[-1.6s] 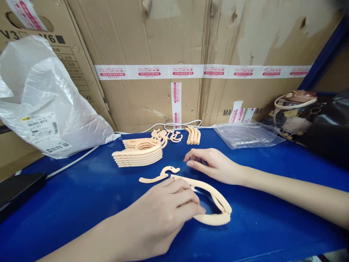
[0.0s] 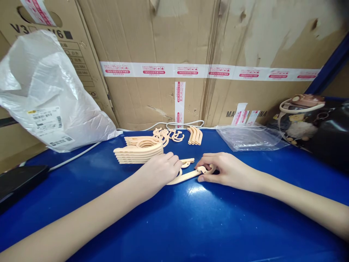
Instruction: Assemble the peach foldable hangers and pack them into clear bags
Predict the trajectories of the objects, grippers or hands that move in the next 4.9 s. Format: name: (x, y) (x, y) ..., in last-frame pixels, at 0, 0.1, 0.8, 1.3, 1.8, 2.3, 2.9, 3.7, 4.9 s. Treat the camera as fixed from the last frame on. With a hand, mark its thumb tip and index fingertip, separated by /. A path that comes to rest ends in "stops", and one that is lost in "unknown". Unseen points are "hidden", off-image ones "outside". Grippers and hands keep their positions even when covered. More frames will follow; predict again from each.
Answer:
peach foldable hanger: (179, 173) (179, 175) (177, 176) (183, 179) (186, 171) (188, 173) (190, 172) (191, 174) (187, 188)
small peach hanger clip piece: (206, 170) (207, 172) (206, 159) (201, 163) (204, 166) (203, 169) (200, 170) (209, 173) (201, 177)
left hand: (173, 169)/(175, 170) (173, 169)/(174, 171) (167, 167)/(171, 169) (193, 190)/(190, 181) (191, 177)/(187, 181) (190, 180)/(193, 178) (191, 180)/(197, 174) (191, 182)/(194, 180) (177, 168)/(183, 168)
right hand: (198, 180)/(198, 173) (199, 183)/(199, 177) (202, 164)/(194, 161) (202, 161)/(204, 169) (199, 172)/(209, 177) (198, 172)/(206, 178) (201, 173)/(207, 173) (200, 174)/(206, 177) (217, 176)/(209, 190)

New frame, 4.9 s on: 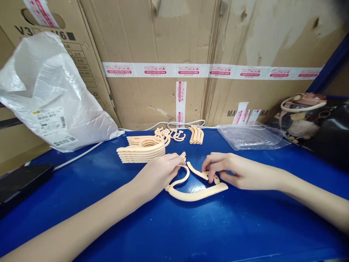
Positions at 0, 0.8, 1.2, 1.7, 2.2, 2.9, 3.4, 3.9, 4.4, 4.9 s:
peach foldable hanger: (190, 186) (190, 183) (194, 183) (195, 180) (194, 170) (194, 169) (167, 133) (144, 136) (146, 139) (146, 140)
small peach hanger clip piece: (204, 175) (209, 169) (200, 166) (183, 183) (183, 176) (183, 176) (151, 139) hidden hidden hidden
left hand: (179, 166)/(185, 167) (181, 168)/(189, 168) (178, 170)/(191, 168) (193, 200)/(195, 161) (193, 186)/(196, 153) (196, 189)/(196, 150) (172, 148)/(167, 122) (146, 144)/(148, 125) (145, 145)/(147, 128) (145, 146)/(148, 129)
right hand: (220, 174)/(211, 187) (212, 179)/(204, 183) (207, 165)/(202, 165) (204, 196)/(196, 167) (205, 162)/(206, 168) (205, 163)/(207, 168) (204, 164)/(196, 160) (202, 176)/(192, 165) stops

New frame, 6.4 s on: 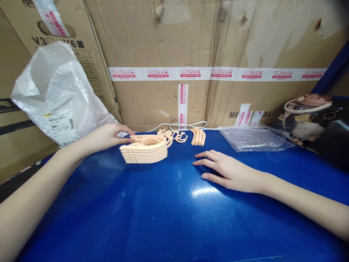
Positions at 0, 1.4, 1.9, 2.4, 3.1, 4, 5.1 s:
curved peach hanger arm: (204, 136) (204, 136) (204, 136) (204, 136) (203, 137) (201, 188) (202, 198)
curved peach hanger arm: (201, 136) (201, 136) (201, 136) (201, 136) (201, 137) (196, 181) (200, 190)
left hand: (135, 139)/(135, 137) (135, 144)/(141, 137) (136, 147)/(143, 136) (128, 123)/(132, 112) (194, 187)/(196, 168) (185, 187)/(182, 184) (174, 129)/(162, 136)
right hand: (203, 177)/(193, 166) (204, 177)/(193, 166) (204, 177)/(193, 166) (204, 161)/(197, 157) (195, 134)/(202, 134) (199, 183)/(205, 176) (187, 165)/(185, 165)

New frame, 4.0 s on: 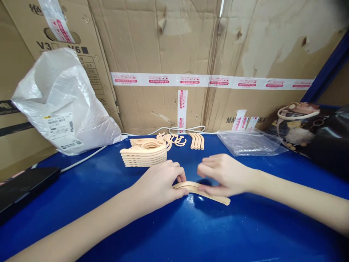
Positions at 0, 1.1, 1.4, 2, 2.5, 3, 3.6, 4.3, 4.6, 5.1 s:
curved peach hanger arm: (201, 192) (202, 202) stops
curved peach hanger arm: (195, 185) (199, 194) stops
peach hanger hook: hidden (177, 159) (173, 171) (178, 175) stops
small peach hanger clip piece: hidden hidden hidden (161, 135) (161, 135) (160, 134) (188, 145) (200, 157) (198, 163) (198, 167)
left hand: (185, 191)/(182, 188) (175, 133)/(163, 141) (161, 134)/(151, 133) (167, 136)/(157, 133) (163, 134)/(161, 135) (163, 131)/(161, 133) (200, 139)/(195, 145) (197, 164)/(194, 175) (193, 169)/(188, 181) (194, 170)/(195, 173)
right hand: (198, 187)/(205, 180) (186, 169)/(184, 169) (181, 184)/(183, 183) (192, 176)/(194, 180) (192, 175)/(194, 179) (193, 177)/(194, 179) (201, 137)/(196, 133) (206, 158)/(209, 159) (204, 165)/(208, 153) (204, 164)/(201, 163)

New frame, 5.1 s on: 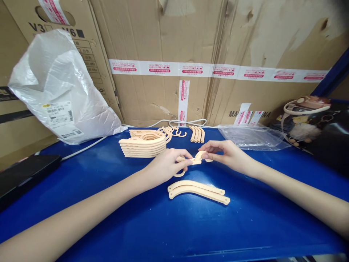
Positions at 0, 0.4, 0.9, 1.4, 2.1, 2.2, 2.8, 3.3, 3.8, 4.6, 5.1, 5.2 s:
curved peach hanger arm: (198, 192) (198, 192) (198, 192) (198, 192) (200, 192) (199, 191) (195, 180) stops
curved peach hanger arm: (196, 185) (196, 185) (196, 185) (196, 185) (198, 185) (197, 184) (193, 175) stops
peach hanger hook: (179, 173) (179, 173) (179, 173) (179, 173) (179, 173) (179, 173) (177, 166) (178, 165) (181, 162) (189, 154) (194, 148) (193, 149)
small peach hanger clip piece: (196, 159) (202, 156) (200, 157) (197, 157) (197, 155) (197, 155) (190, 153) stops
left hand: (192, 162)/(193, 165) (193, 168)/(194, 159) (189, 166)/(193, 157) (178, 168)/(173, 172) (185, 191)/(174, 182) (181, 187)/(171, 184) (173, 159)/(168, 163) (175, 165)/(170, 169) (174, 162)/(176, 167) (184, 165)/(198, 169) (180, 164)/(171, 175) (180, 169)/(171, 180)
right hand: (202, 156)/(200, 155) (204, 153)/(203, 153) (206, 154)/(203, 151) (205, 164)/(199, 163) (207, 158)/(209, 162) (207, 157)/(208, 161) (204, 161)/(207, 165) (202, 166)/(200, 169) (201, 165)/(201, 168) (190, 156)/(192, 158) (193, 152)/(191, 163) (193, 152)/(191, 161)

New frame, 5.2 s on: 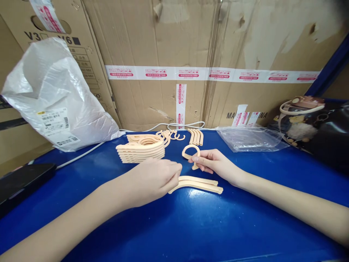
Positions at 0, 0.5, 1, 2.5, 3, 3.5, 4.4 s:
curved peach hanger arm: (195, 185) (198, 186) (190, 173) (181, 165) (177, 169) (176, 167) (175, 170)
peach hanger hook: (192, 153) (192, 152) (196, 151) (199, 148) stops
left hand: (179, 174)/(170, 186) (183, 187)/(178, 190) (188, 156)/(186, 160) (190, 167)/(186, 175) (189, 170)/(188, 176) (187, 172)/(185, 173) (188, 173)/(184, 176)
right hand: (192, 156)/(190, 165) (193, 156)/(188, 164) (194, 156)/(188, 151) (198, 154)/(192, 144) (198, 155)/(191, 145) (197, 154)/(194, 144) (198, 154)/(198, 141)

